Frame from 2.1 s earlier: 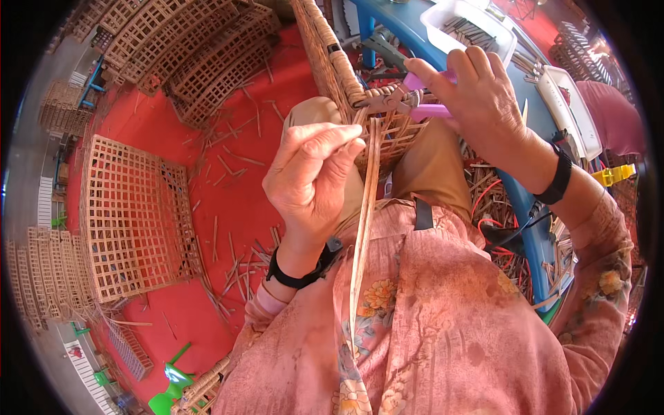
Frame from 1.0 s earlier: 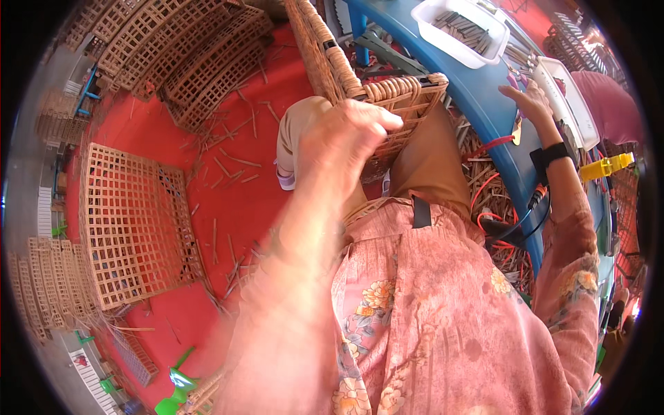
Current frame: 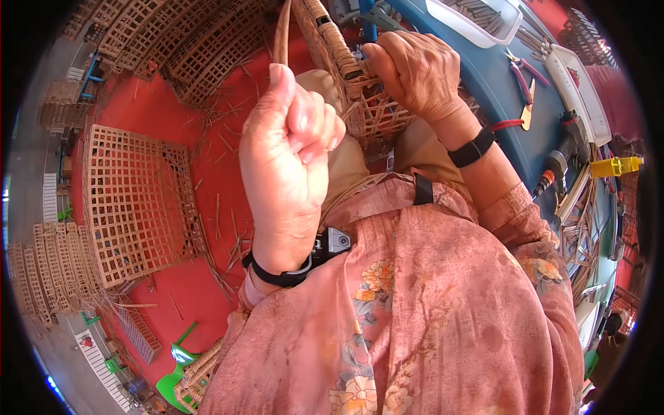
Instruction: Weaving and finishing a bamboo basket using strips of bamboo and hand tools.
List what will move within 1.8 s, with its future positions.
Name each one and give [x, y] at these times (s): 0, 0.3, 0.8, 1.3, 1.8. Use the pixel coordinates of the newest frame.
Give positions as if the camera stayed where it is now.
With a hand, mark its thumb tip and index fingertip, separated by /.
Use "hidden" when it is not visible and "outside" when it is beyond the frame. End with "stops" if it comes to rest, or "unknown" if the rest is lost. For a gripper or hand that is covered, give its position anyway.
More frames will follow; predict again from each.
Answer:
woven basket frame: [358, 83] [369, 83] [353, 85] [309, 97] [294, 47]
left hand: [266, 67]/[288, 132] outside/[342, 38] outside [310, 113]/[301, 96] [341, 106]/[304, 93]
right hand: [367, 49]/[383, 51] [369, 47]/[389, 48] [359, 48]/[367, 44] [306, 75]/[302, 39] outside

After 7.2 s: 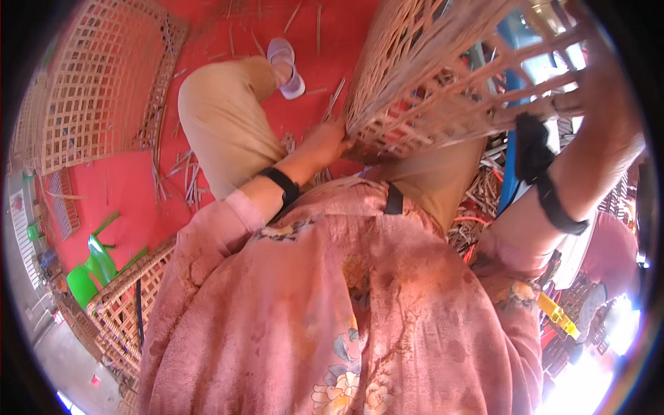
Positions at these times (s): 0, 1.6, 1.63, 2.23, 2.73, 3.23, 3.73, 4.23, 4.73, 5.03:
woven basket frame: [441, 73] [431, 72] [432, 70] [434, 80] [455, 70] [454, 71] [454, 62] [461, 52] [444, 91] [444, 91]
long doubled bamboo strip: hidden [465, 58] [466, 56] [460, 62] [520, 120] [506, 70] [503, 57] outside [479, 53] [479, 53]
left hand: [349, 142]/[344, 125] [409, 135]/[393, 99] [411, 136]/[397, 100] [397, 138]/[397, 108] [461, 158]/[465, 143] [486, 119]/[470, 113] [482, 111]/[469, 110] [458, 92]/[452, 94] [472, 96]/[476, 82] [476, 96]/[481, 82]

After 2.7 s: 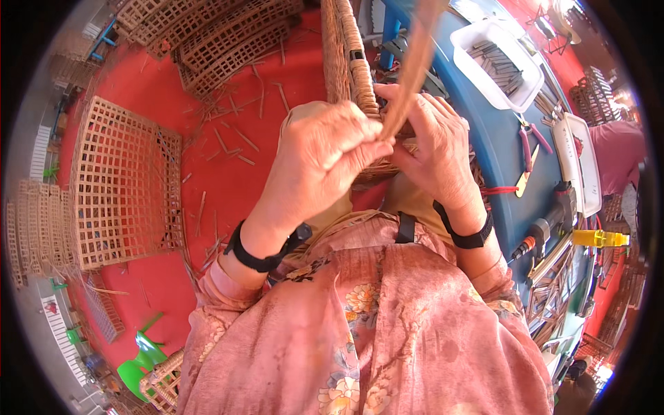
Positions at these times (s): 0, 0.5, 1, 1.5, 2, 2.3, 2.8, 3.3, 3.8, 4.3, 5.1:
woven basket frame: [358, 88] [357, 89] [353, 83] [357, 73] [359, 105] stops
pink-handled snips: [529, 136] [529, 136] [529, 136] [529, 136] [527, 134] [541, 135] [564, 94] [385, 71] [557, 154] [527, 157] [527, 157]
long doubled bamboo strip: [407, 88] [374, 64] [370, 57] [333, 30] [358, 67] [358, 66] [362, 61] [360, 63] [348, 108] [403, 194] [392, 263]
left hand: [382, 143]/[379, 131] [383, 106]/[372, 110] [379, 102]/[373, 108] [360, 102]/[358, 106] [369, 98]/[371, 86] [371, 96]/[374, 84] [375, 88]/[378, 82] [368, 85]/[375, 82] [327, 140]/[354, 151] [394, 226]/[391, 223] [364, 154]/[368, 135]
right hand: [380, 143]/[382, 87] [359, 143]/[379, 79] [364, 141]/[381, 70] [359, 146]/[380, 77] [523, 138]/[531, 129] [541, 141]/[542, 137] [580, 142]/[574, 122] [416, 117]/[396, 95] [555, 159]/[564, 145] [489, 145]/[470, 127] [395, 145]/[395, 176]

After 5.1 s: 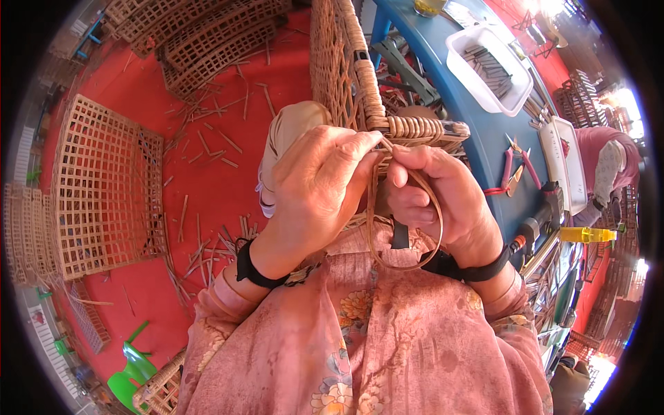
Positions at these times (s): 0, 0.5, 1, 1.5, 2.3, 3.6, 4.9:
long doubled bamboo strip: [399, 268] [408, 268] [406, 268] [399, 270] [373, 266] [356, 256] [359, 261]
left hand: [367, 156]/[374, 137] [369, 147]/[371, 134] [369, 149]/[375, 131] [372, 144]/[377, 128] [381, 137]/[367, 116] [372, 134]/[368, 114] [373, 137]/[369, 121]
right hand: [400, 148]/[402, 179] [402, 144]/[403, 172] [396, 138]/[391, 159] [403, 134]/[387, 159] [397, 135]/[382, 161] [395, 127]/[377, 145] [396, 130]/[387, 151]

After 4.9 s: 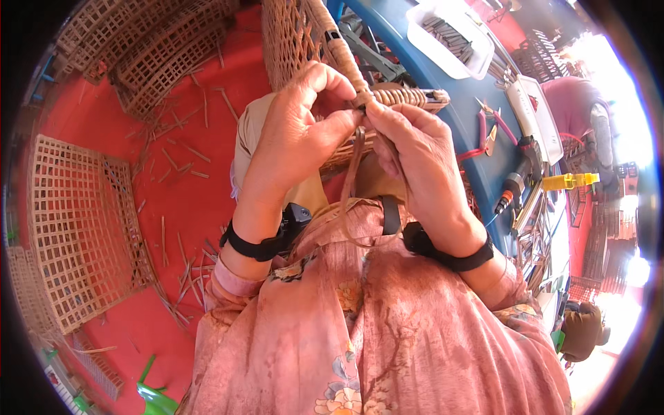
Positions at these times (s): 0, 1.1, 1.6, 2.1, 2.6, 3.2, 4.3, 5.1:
woven basket frame: [342, 78] [342, 78] [342, 78] [342, 78] [342, 78] [342, 78] [331, 70] [333, 77]
long doubled bamboo strip: [363, 244] [372, 242] [373, 242] [380, 242] [393, 145] [339, 52] [355, 47] [326, 20]
left hand: [354, 115]/[347, 100] [350, 100]/[351, 92] [367, 82]/[372, 77] [355, 80]/[356, 71] [334, 26]/[334, 21] outside [377, 124]/[339, 111] [372, 124]/[345, 111]
right hand: [378, 103]/[371, 127] [380, 99]/[374, 124] [372, 118]/[365, 141] [386, 124]/[373, 135] [379, 234]/[367, 174] [389, 117]/[389, 79] [362, 80]/[372, 34] [330, 32]/[334, 30]

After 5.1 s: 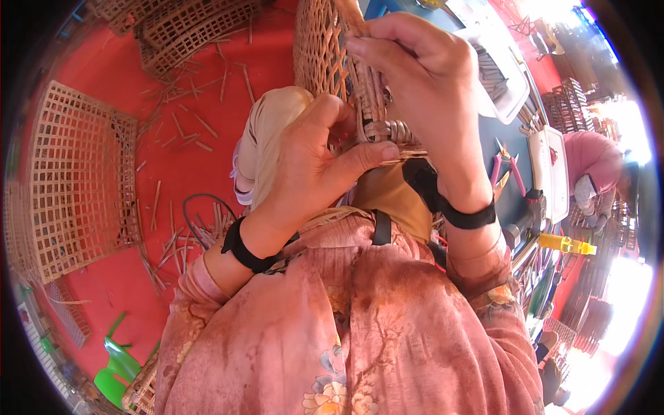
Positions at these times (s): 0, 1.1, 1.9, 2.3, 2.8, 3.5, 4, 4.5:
woven basket frame: [353, 93] [313, 119] [313, 119] [360, 116] stops
pink-handled snips: [505, 164] [509, 162] [515, 126] [469, 170] [450, 162] [441, 154] [423, 151] [404, 147]
long doubled bamboo strip: [358, 31] hidden hidden [371, 40] [378, 40] [389, 97] [384, 103] [377, 102]
left hand: [382, 154]/[357, 133] [367, 375]/[410, 339] [424, 109]/[419, 50] [402, 64]/[355, 43] [409, 70]/[362, 36] [385, 98]/[376, 86] [381, 75]/[369, 81] [387, 83]/[368, 85]
right hand: [359, 46]/[364, 45] [507, 160]/[511, 161] [520, 235]/[419, 90] [472, 191]/[434, 145] [441, 186]/[468, 141] [440, 186]/[460, 134] [428, 176]/[448, 122] [412, 174]/[433, 124]

